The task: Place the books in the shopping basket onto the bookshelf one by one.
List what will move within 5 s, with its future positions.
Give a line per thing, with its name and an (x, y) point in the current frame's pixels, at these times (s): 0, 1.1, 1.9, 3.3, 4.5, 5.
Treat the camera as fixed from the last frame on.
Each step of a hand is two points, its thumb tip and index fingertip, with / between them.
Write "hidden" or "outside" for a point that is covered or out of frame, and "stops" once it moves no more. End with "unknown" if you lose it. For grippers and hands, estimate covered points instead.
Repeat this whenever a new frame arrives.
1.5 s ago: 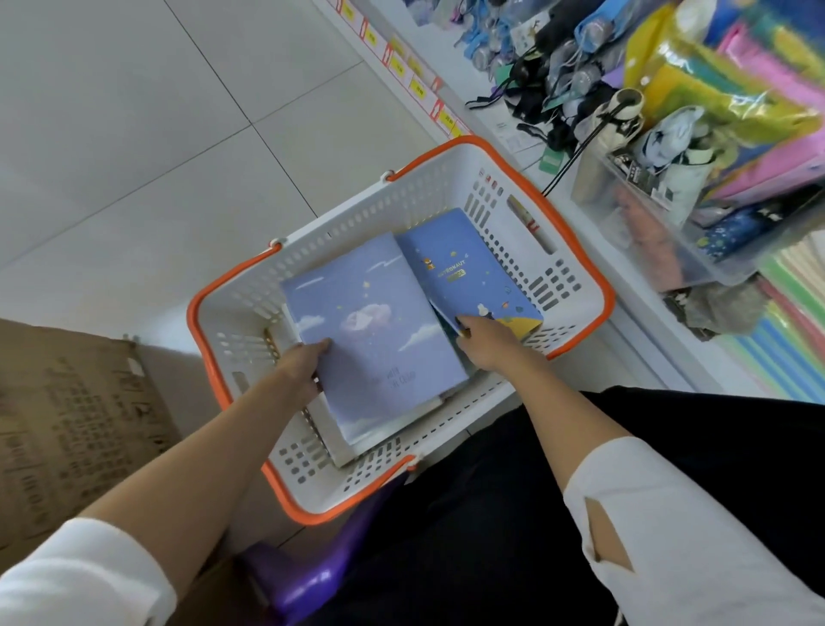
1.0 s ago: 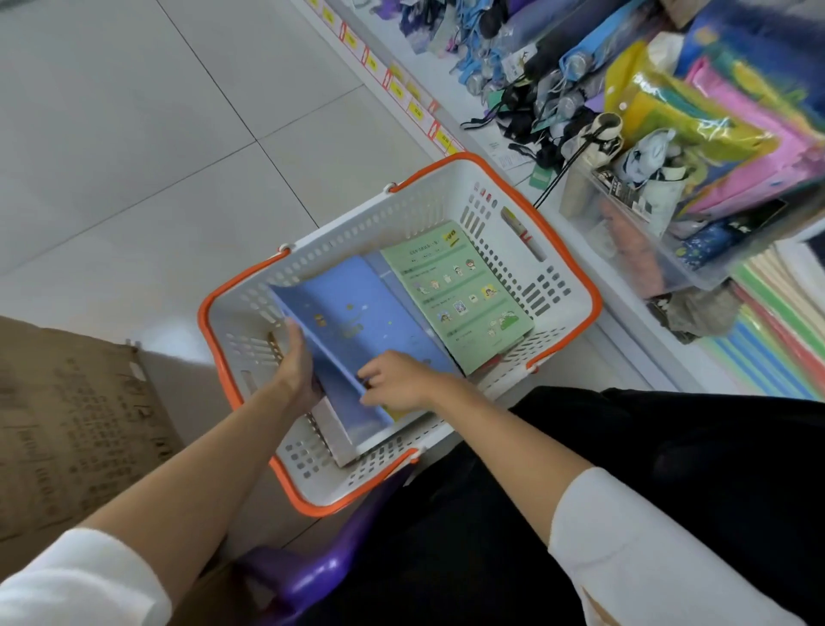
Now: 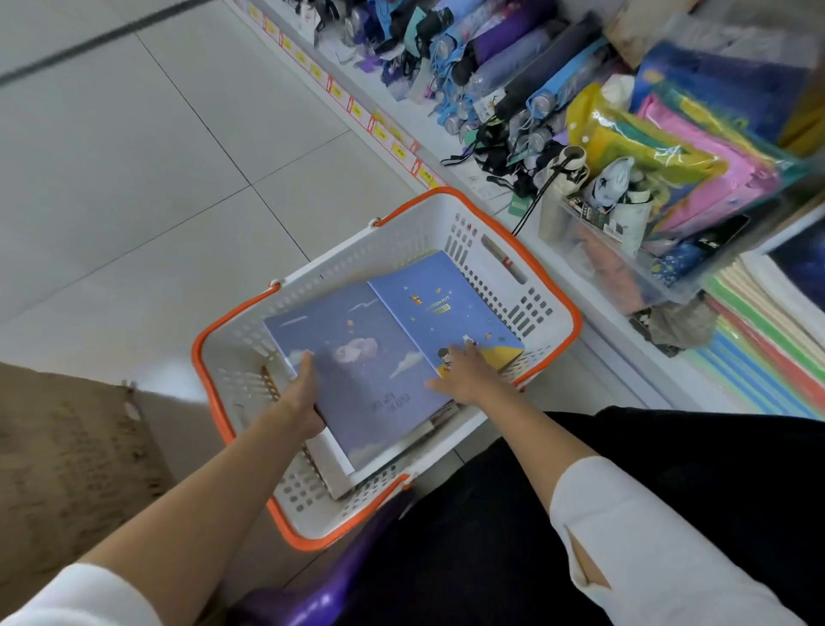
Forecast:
lavender cloud notebook: (360, 370) (366, 443) hidden hidden hidden hidden
blue and yellow astronaut notebook: (445, 318) (372, 343) outside outside outside outside
left hand: (311, 349)/(346, 364) (341, 340)/(352, 332) outside outside outside (442, 227)/(439, 235)
right hand: (429, 383)/(455, 344) (433, 354)/(457, 320) outside outside outside (548, 238)/(546, 250)

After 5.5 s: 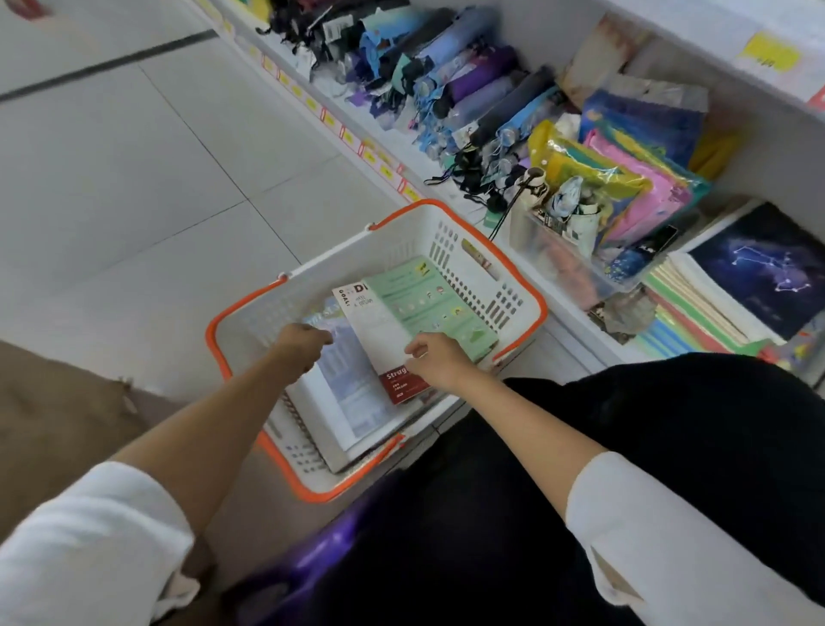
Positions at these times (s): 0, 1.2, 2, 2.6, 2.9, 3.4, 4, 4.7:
green cartoon notebook: (432, 310) (429, 312) (416, 306) (592, 192) (770, 102) outside outside outside
white and red notebook: (379, 341) (379, 347) (374, 283) (486, 185) hidden hidden hidden hidden
left hand: (325, 347)/(322, 350) (367, 344)/(371, 343) (402, 311)/(404, 303) (525, 176)/(554, 163) (681, 88)/(728, 70) outside outside outside
right hand: (408, 363)/(406, 353) (431, 372)/(443, 350) (442, 316)/(441, 307) (684, 197)/(661, 198) outside outside outside outside

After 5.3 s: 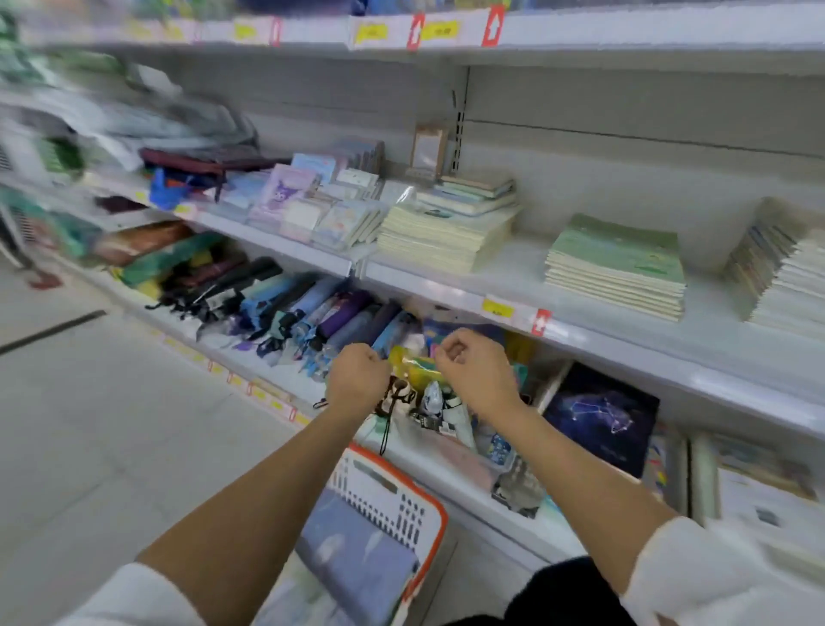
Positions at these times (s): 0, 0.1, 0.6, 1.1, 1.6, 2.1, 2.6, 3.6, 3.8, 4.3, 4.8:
Sunset house illustration notebook: (290, 600) (290, 600) (290, 600) outside outside outside outside (396, 429) (491, 362) (636, 251) (616, 251)
white notebook with black lettering: hidden hidden hidden hidden outside outside (216, 586) hidden hidden hidden hidden
left hand: (380, 368)/(369, 375) (343, 402)/(334, 409) (244, 583)/(239, 598) outside outside outside outside (351, 396)/(350, 413) (436, 325)/(433, 346) (559, 284)/(558, 229) (565, 260)/(555, 233)
right hand: (439, 355)/(442, 362) (401, 394)/(404, 402) (330, 557)/(343, 564) outside/(338, 618) outside/(339, 613) outside outside/(285, 617) (453, 425)/(447, 393) (550, 372)/(548, 343) (698, 264)/(689, 254) (652, 252)/(678, 257)

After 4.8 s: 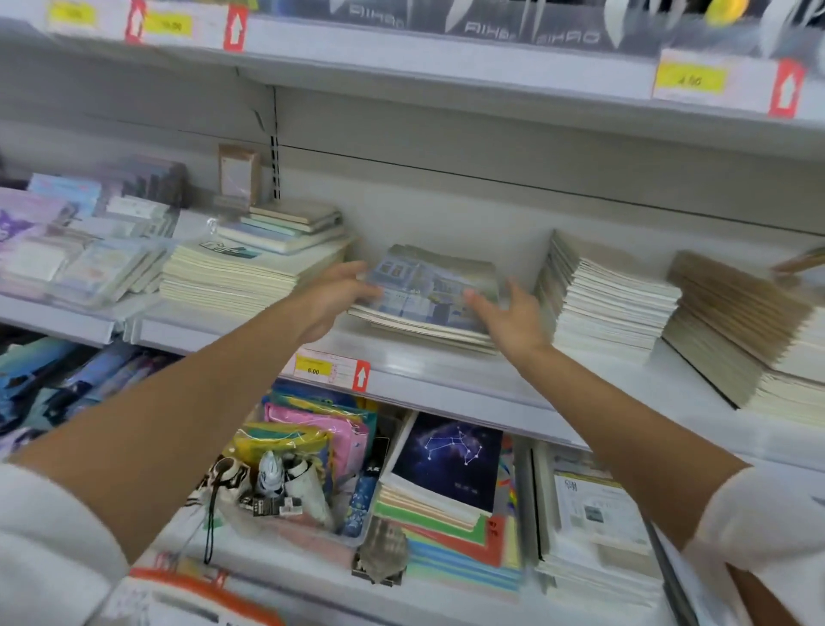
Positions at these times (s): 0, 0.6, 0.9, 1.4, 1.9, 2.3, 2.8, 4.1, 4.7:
Sunset house illustration notebook: (429, 289) (440, 278) stops
left hand: (381, 301)/(372, 271) (388, 293)/(378, 274) (394, 294)/(384, 275) (392, 290)/(382, 272) (351, 296)/(342, 317) (184, 413)/(149, 454) outside outside outside
right hand: (459, 289)/(488, 290) (464, 320)/(481, 297) (470, 312)/(483, 295) (469, 309)/(482, 294) (472, 303)/(478, 272) (248, 434)/(256, 427) outside outside outside

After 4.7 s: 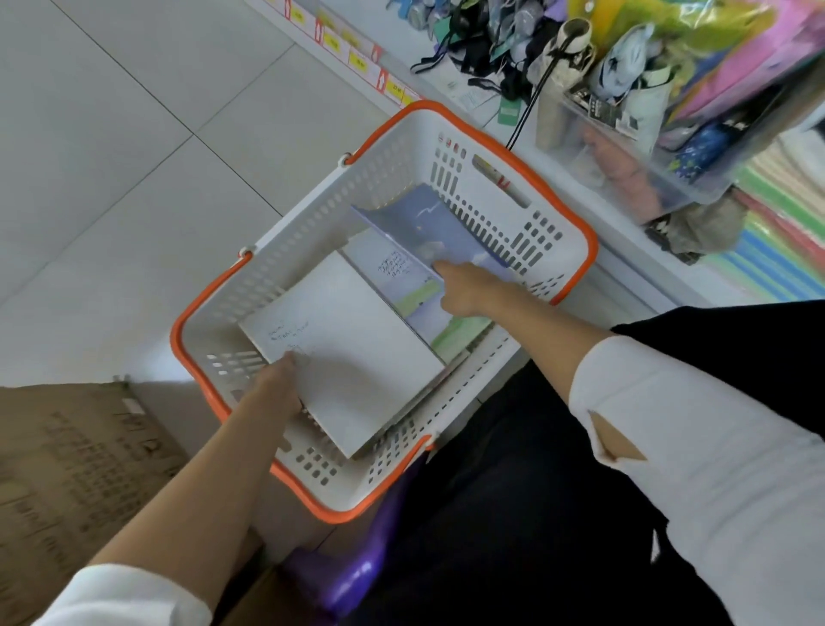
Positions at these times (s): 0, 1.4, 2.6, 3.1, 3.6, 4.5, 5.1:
lavender cloud notebook: (432, 239) (515, 134) outside hidden outside hidden hidden
left hand: (303, 361)/(303, 361) (456, 31)/(461, 76) unknown
right hand: (445, 297)/(436, 270) (666, 110)/(622, 156) unknown

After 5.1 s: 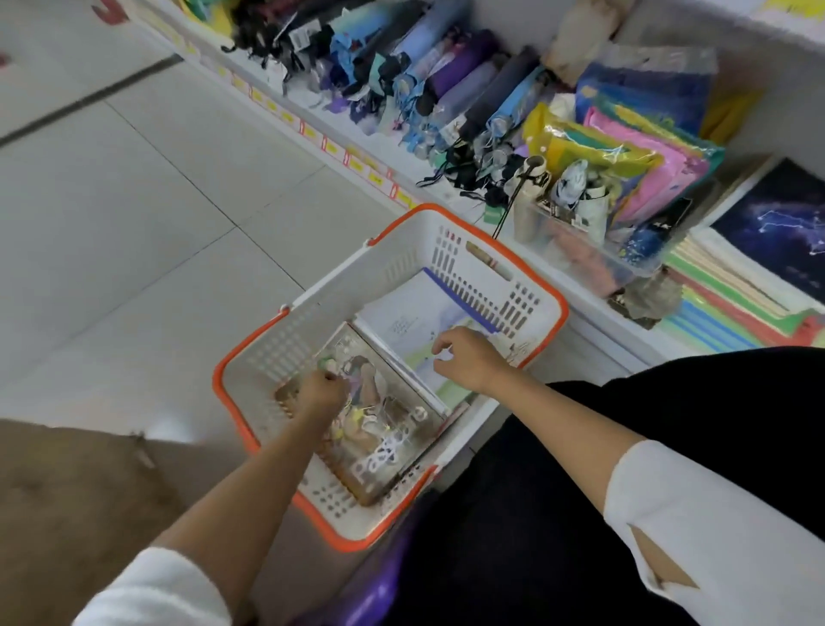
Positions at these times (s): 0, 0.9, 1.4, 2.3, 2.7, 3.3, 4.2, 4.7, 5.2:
anime notebook with orange spine: (367, 413) (374, 383) (345, 410) (335, 427) (394, 319) outside outside hidden hidden
green and white landscape notebook: (425, 336) (425, 336) (435, 331) (364, 385) (458, 287) (802, 89) outside outside outside
left hand: (345, 388)/(338, 395) (353, 400)/(341, 402) (307, 427)/(306, 422) (338, 383)/(329, 371) (414, 275)/(422, 272) outside/(717, 8) outside outside outside
right hand: (434, 363)/(433, 354) (437, 391)/(442, 374) (439, 383)/(438, 358) (399, 404)/(403, 370) (513, 272)/(523, 265) outside outside outside outside

